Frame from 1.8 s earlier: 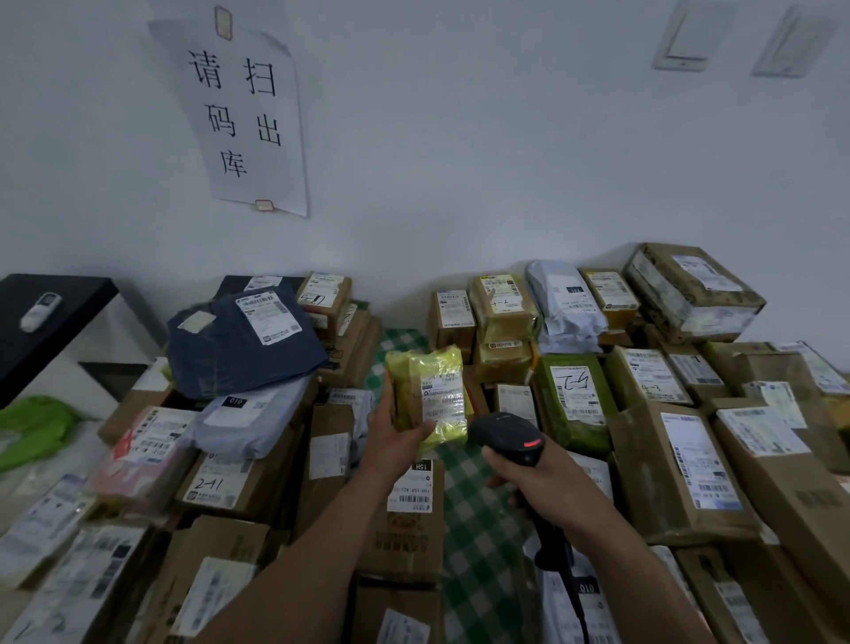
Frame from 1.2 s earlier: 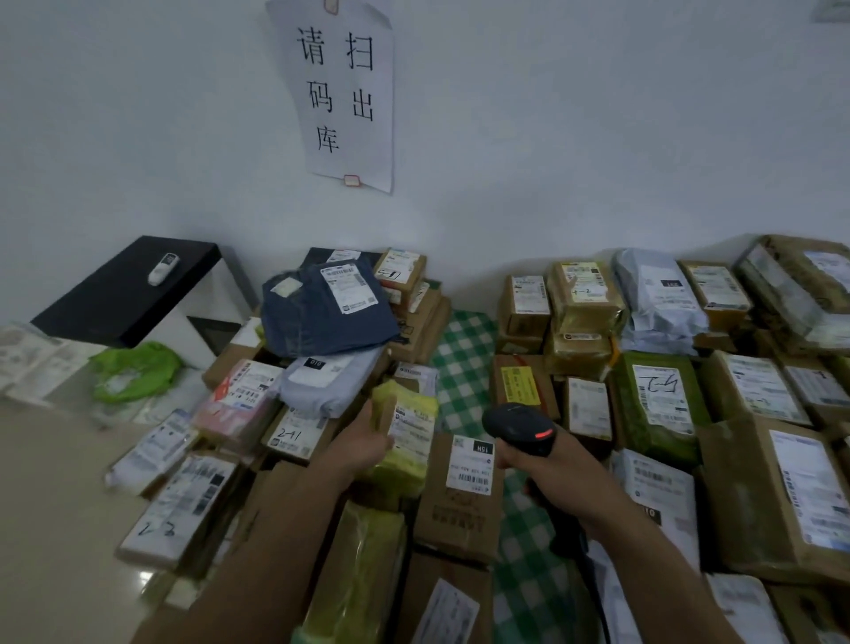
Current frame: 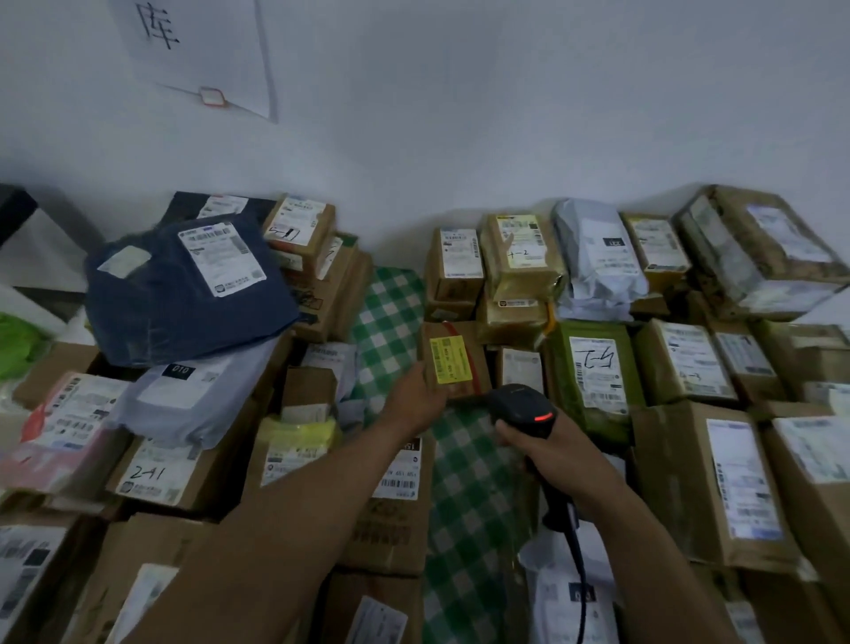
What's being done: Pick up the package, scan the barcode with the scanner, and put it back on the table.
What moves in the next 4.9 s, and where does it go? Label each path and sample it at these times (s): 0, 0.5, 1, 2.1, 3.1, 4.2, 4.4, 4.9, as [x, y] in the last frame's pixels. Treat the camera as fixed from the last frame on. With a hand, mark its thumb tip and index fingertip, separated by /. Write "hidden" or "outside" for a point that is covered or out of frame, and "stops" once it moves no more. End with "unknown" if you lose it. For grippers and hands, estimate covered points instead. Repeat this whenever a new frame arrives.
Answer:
black barcode scanner: [527, 421] [520, 409] [520, 413] [541, 499] [507, 406] [479, 319] [481, 317] [496, 317]
brown box with yellow label and red tape: [453, 359] [456, 356] [445, 349] [442, 422] [369, 326] [400, 295] [399, 290] [386, 280]
left hand: [461, 384]/[452, 372] [454, 377]/[438, 362] [429, 371]/[404, 336] [413, 452]/[412, 367] [358, 355]/[332, 309] [417, 329]/[379, 297] [428, 329]/[410, 296] [444, 255]/[434, 252]
right hand: [497, 422]/[502, 401] [496, 411]/[498, 400] [490, 413]/[501, 397] [496, 529]/[525, 451] [454, 430]/[482, 366] [452, 320]/[460, 310] [455, 318]/[463, 308] [474, 317]/[477, 309]

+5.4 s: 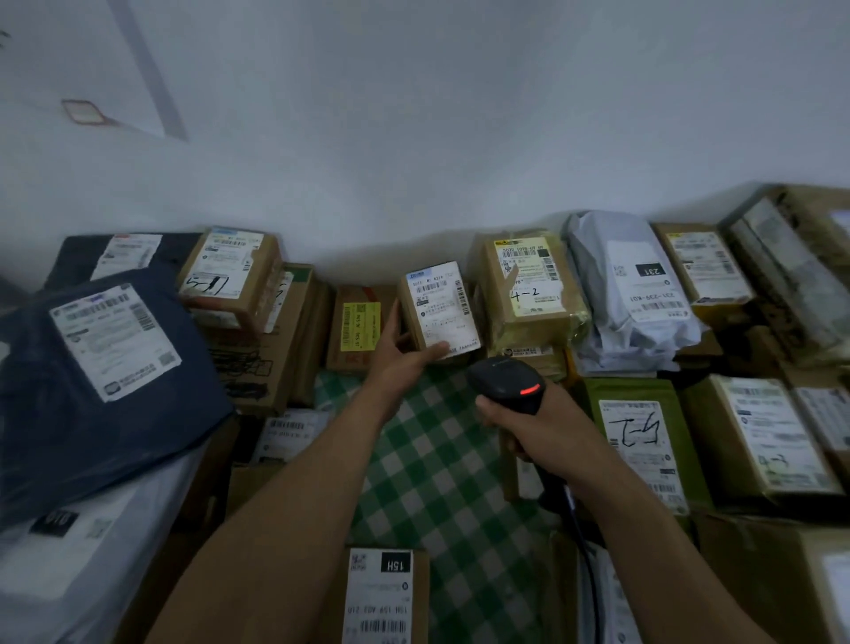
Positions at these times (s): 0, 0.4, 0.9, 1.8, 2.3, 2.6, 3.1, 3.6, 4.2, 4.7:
black barcode scanner: [514, 396] [547, 431] outside outside [525, 526] [487, 398] [476, 382] [486, 337] [503, 352] [499, 354]
small brown box with blue-marked white label: [440, 312] [453, 378] [414, 441] [374, 457] [376, 381] [371, 328] [360, 318] [350, 295] stops
brown box with handwritten white label: [441, 334] [441, 334] [441, 334] [441, 334] [441, 334] [441, 334] [441, 334] [441, 334] [441, 334] [430, 291]
left hand: [452, 354]/[405, 300] [486, 453]/[398, 353] [422, 500]/[331, 413] [383, 509]/[294, 426] [374, 401]/[325, 356] [361, 332]/[341, 304] [358, 323]/[343, 303] [355, 340]/[354, 291] [435, 347]/[425, 330] [460, 316]/[444, 303]
right hand: [477, 396]/[488, 375] [502, 437]/[529, 387] outside/[529, 572] outside [464, 540]/[476, 461] [440, 406]/[456, 371] [439, 388]/[446, 373] [446, 337]/[461, 318] [468, 358]/[480, 337] [467, 357]/[477, 339]

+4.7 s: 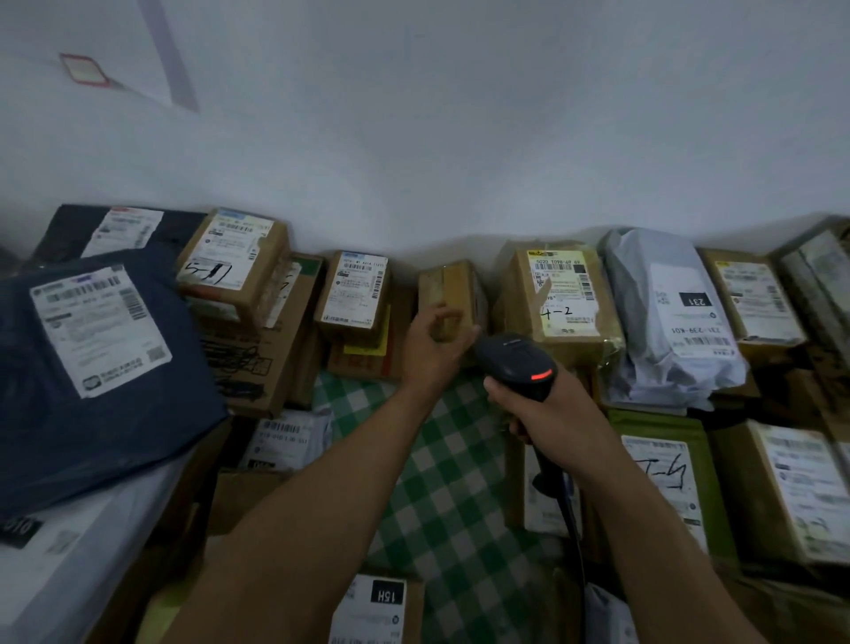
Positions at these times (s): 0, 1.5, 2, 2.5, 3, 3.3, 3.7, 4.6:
black barcode scanner: [522, 378] [560, 401] [603, 551] outside outside outside outside [488, 507]
brown box with handwritten white label: [452, 303] [461, 365] [457, 429] [455, 452] [363, 412] [345, 399] [277, 352] [353, 403]
left hand: [478, 329]/[461, 312] [449, 434]/[423, 365] [446, 569]/[406, 458] [435, 643]/[359, 463] outside/[283, 449] outside/[256, 438] [283, 521]/[180, 408] [380, 448]/[336, 397]
right hand: [486, 379]/[498, 359] [514, 399]/[538, 367] [521, 568]/[556, 486] outside outside outside outside [438, 512]/[453, 472]

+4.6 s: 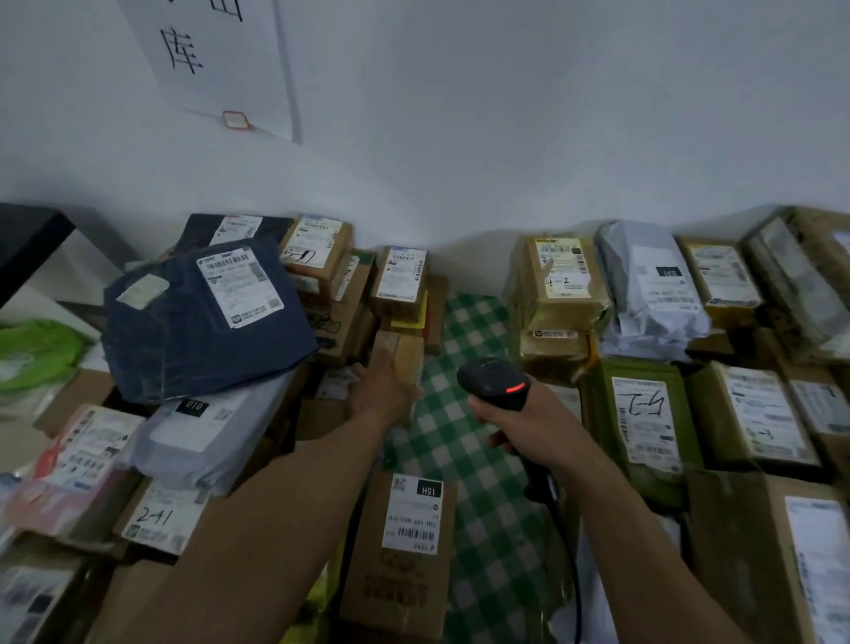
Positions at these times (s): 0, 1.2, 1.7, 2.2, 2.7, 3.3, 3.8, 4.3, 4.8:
black barcode scanner: [502, 393] [619, 390] [647, 399] [591, 499] [544, 609] [541, 623] [553, 531] [533, 475] [519, 445]
yellow-taped box marked 4-2: [562, 279] [565, 288] [542, 331] [482, 454] [427, 430] [418, 435] [383, 371] [410, 421] [417, 361]
left hand: [422, 388]/[388, 351] [566, 327]/[520, 283] [556, 384]/[495, 318] [485, 499]/[412, 406] [428, 476]/[372, 399] [418, 475]/[364, 403] [398, 406]/[322, 332] [417, 444]/[368, 355] [412, 361]/[390, 321]
right hand: [469, 394]/[478, 374] [591, 379]/[598, 369] [611, 386]/[626, 369] [536, 493]/[551, 455] [479, 611]/[502, 544] [479, 615]/[492, 552] [504, 529]/[520, 471] [492, 471]/[508, 438] [483, 441]/[498, 415]

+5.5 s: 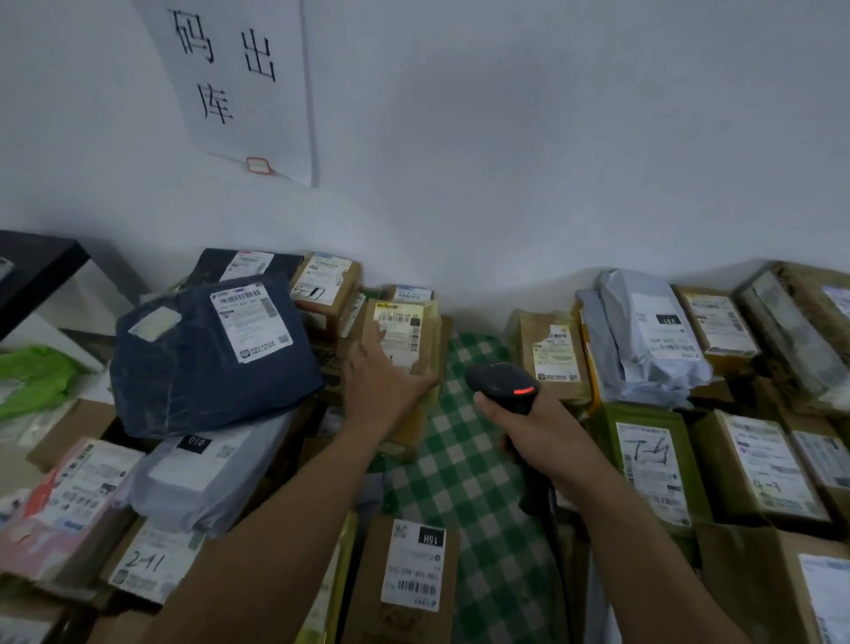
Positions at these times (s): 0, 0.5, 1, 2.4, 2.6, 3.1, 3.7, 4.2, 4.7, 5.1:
black barcode scanner: [510, 397] [501, 362] [617, 416] [656, 500] [681, 562] outside outside outside [522, 596] [513, 499]
yellow-taped box marked 4-2: [401, 340] [391, 293] stops
flat taped box with torn label: [552, 357] [552, 357] [552, 357] [525, 418] [513, 445] [451, 419] [417, 408] [380, 400] [338, 399] [406, 401]
left hand: [435, 373]/[374, 321] [427, 322]/[417, 273] [531, 377]/[517, 354] [511, 514]/[482, 451] [505, 569]/[462, 461] [481, 580]/[383, 432] [456, 565]/[338, 408] [401, 532]/[311, 413] [330, 483]/[293, 401] [390, 436]/[382, 386]
right hand: [475, 391]/[483, 379] [472, 356]/[480, 348] [584, 402]/[588, 395] [583, 502]/[626, 457] [594, 577]/[620, 485] outside/[631, 612] outside outside [460, 598]/[476, 536] [465, 491]/[482, 462]

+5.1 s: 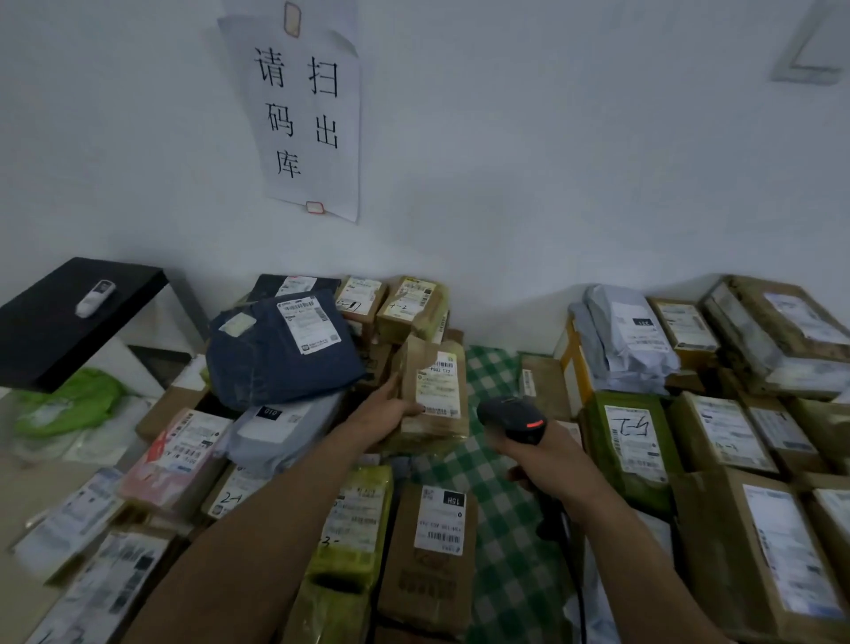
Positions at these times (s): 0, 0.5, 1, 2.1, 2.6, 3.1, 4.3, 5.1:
black barcode scanner: [519, 429] [528, 425] [537, 424] [636, 464] [638, 465] [610, 477] [596, 532] [590, 502]
flat taped box with torn label: [432, 388] [413, 382] stops
small brown box with white label: [568, 433] hidden hidden [567, 447] [564, 436] [536, 479] [505, 475] [494, 458]
left hand: [423, 406]/[415, 371] [456, 418]/[420, 375] [430, 429]/[423, 377] [572, 475]/[552, 429] [564, 455]/[536, 424] [523, 483]/[514, 444] [493, 491]/[486, 440] [481, 471]/[476, 428]
right hand: [484, 424]/[496, 406] [499, 424]/[508, 406] [508, 423]/[515, 403] [607, 453]/[612, 444] [611, 457]/[613, 449] [578, 469]/[591, 449] [557, 532]/[560, 502] [557, 498]/[561, 474]

